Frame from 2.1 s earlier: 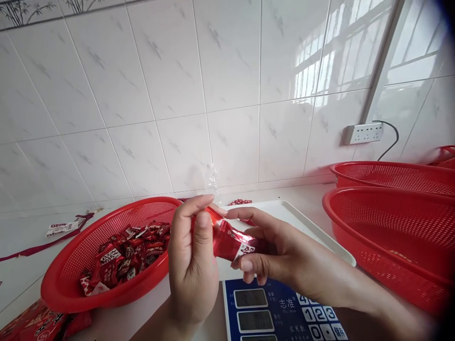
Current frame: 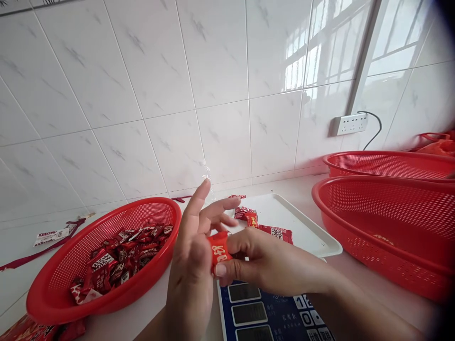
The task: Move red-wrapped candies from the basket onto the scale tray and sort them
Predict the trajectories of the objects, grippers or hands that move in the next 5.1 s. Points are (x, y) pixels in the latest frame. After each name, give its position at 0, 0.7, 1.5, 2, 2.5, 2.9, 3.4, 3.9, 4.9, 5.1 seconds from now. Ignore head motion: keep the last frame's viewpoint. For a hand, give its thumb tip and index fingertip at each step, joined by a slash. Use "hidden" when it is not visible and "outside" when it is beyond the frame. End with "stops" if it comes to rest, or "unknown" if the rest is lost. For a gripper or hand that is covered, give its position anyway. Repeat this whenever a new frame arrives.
orange-red candy with gold lettering: (219, 252) (241, 227) hidden hidden hidden (237, 230) (237, 230) (237, 230) (237, 230) hidden
dark red candy with white cloud logo: hidden hidden hidden hidden hidden hidden hidden hidden (130, 200) (176, 194)
left hand: (201, 227)/(208, 184) (224, 233)/(200, 197) (170, 198)/(229, 200) (180, 202)/(228, 202) (163, 216)/(234, 204) (209, 208)/(220, 222) (230, 218)/(228, 230) (136, 282)/(157, 253) (156, 200)/(150, 205) (200, 189)/(194, 196)
right hand: (210, 278)/(232, 291) (245, 216)/(255, 234) (312, 174)/(253, 185) (308, 163)/(258, 186) (320, 158)/(250, 204) (322, 154)/(250, 179) unknown

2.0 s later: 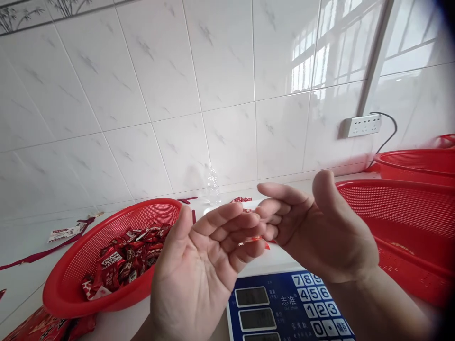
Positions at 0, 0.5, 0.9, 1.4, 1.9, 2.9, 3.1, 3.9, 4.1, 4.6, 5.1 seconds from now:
dark red candy with white cloud logo: hidden hidden hidden hidden hidden (140, 200) (186, 195) (196, 199) (202, 202) (217, 217) (214, 227)
dark red candy with small white label: hidden hidden hidden hidden hidden hidden hidden (219, 207) (225, 208) (246, 222) (247, 232)
crimson square candy: hidden hidden hidden hidden hidden hidden (201, 234) (213, 236) (220, 241) (237, 262) (241, 272)
small dark red patterned candy: hidden hidden hidden hidden hidden hidden (213, 209) (249, 226) stops
left hand: (191, 203)/(240, 204) (177, 216)/(247, 206) (219, 209)/(230, 224) (239, 220)/(237, 232) (144, 280)/(164, 253) (165, 200)/(158, 205) (209, 190)/(203, 197) (214, 193)/(214, 204) (219, 198)/(223, 204) (235, 216)/(241, 211) (229, 232)/(244, 213)
right hand: (321, 166)/(270, 188) (335, 161)/(260, 206) (335, 156)/(261, 181) unknown

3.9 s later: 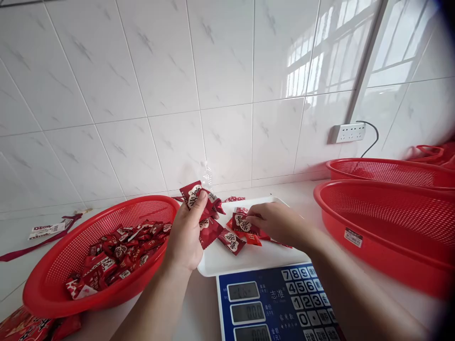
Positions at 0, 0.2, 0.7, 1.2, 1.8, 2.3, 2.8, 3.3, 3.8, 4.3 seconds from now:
dark red candy with white cloud logo: (193, 195) (199, 198) (215, 213) (213, 221) (209, 211) (199, 200) (204, 206) (210, 213) (206, 209) (200, 196)
dark red candy with small white label: (215, 204) (222, 205) (243, 218) (245, 226) (243, 223) (250, 212) (249, 229) (252, 241) (261, 213) (256, 208)
crimson square candy: (209, 232) (216, 237) (234, 256) (238, 264) (236, 256) (223, 245) (228, 263) (232, 272) (232, 263) (217, 234)
left hand: (211, 189)/(211, 200) (216, 194)/(219, 200) (233, 212)/(238, 207) (227, 226)/(242, 208) (218, 211)/(229, 199) (206, 194)/(214, 194) (212, 205)/(212, 193) (217, 211)/(212, 189) (212, 204)/(215, 193) (209, 193)/(211, 195)
right hand: (248, 215)/(255, 228) (240, 210)/(236, 204) (235, 230)/(228, 201) (246, 236)/(231, 204) (255, 217)/(231, 203) (253, 223)/(236, 215) (250, 236)/(234, 222) (254, 252)/(235, 222) (267, 220)/(246, 203) (251, 200)/(259, 214)

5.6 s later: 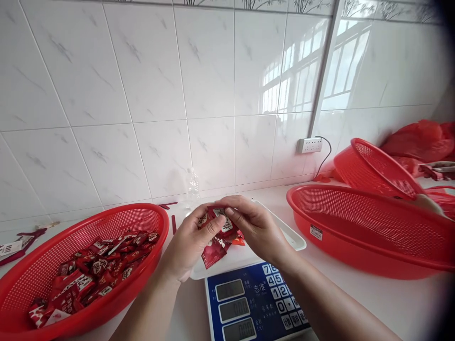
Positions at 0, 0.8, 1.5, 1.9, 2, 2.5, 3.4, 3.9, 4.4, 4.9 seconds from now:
crimson square candy: (213, 252) (173, 241) (200, 250) (175, 232) (180, 232) (183, 236) (190, 240) (193, 243) (196, 245) (223, 246)
small dark red patterned candy: (228, 229) (228, 229) (238, 231) (245, 232) (246, 232) (250, 234) (258, 237) (254, 238) (251, 240) (251, 240)
left hand: (226, 212)/(226, 207) (176, 194)/(179, 193) (172, 190)/(195, 191) (145, 184)/(166, 183) (149, 183)/(169, 183) (153, 184)/(177, 185) (165, 186)/(185, 188) (170, 188)/(192, 190) (178, 189)/(197, 191) (220, 211)/(225, 207)
right hand: (225, 209)/(212, 207) (261, 227)/(255, 218) (191, 224)/(180, 202) (232, 244)/(225, 230) (241, 243)/(235, 228) (221, 250)/(221, 219) (251, 237)/(247, 230) (216, 250)/(221, 217) (226, 219)/(221, 205) (229, 210)/(225, 211)

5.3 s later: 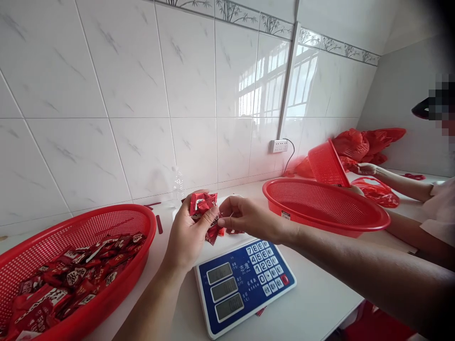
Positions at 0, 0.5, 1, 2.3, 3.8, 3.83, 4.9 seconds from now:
dark red square candy with white patch: (206, 233) (206, 233) (206, 233) (214, 235) (219, 241) stops
red oblong candy with white label: (202, 204) (178, 194) (183, 194) (186, 196) (186, 197) (186, 197) (192, 199)
left hand: (218, 203)/(210, 193) (176, 184)/(180, 185) (177, 185)/(185, 184) (180, 188)/(187, 184) (182, 186)/(189, 184) (182, 186)/(190, 184) (192, 189)/(193, 185)
right hand: (214, 222)/(218, 217) (230, 198)/(233, 205) (232, 218)/(233, 216) (214, 234)/(209, 228) (215, 213)/(212, 213) (217, 211)/(213, 212) (233, 226)/(230, 217)

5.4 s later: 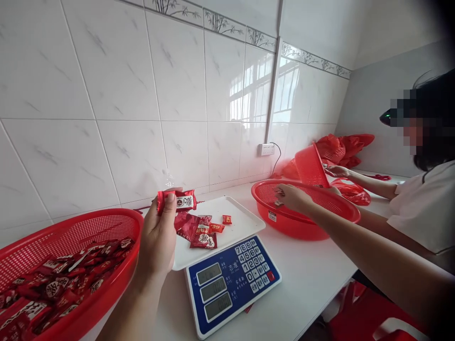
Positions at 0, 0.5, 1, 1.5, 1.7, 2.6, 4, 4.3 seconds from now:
red oblong candy with white label: (178, 201) (177, 201) (177, 201) (176, 202) (173, 201) (197, 217) hidden hidden
left hand: (172, 191)/(180, 187) (169, 192)/(179, 186) (170, 193)/(180, 189) (170, 192)/(181, 190) (166, 191)/(177, 188) (198, 205)/(201, 206) (202, 239)/(202, 225) (212, 237)/(212, 218)
right hand: (271, 195)/(272, 190) (212, 227)/(211, 218) (224, 212)/(224, 207) (250, 203)/(248, 196) (216, 233)/(210, 211) (247, 189)/(252, 192) (221, 228)/(210, 226) (224, 225)/(217, 221)

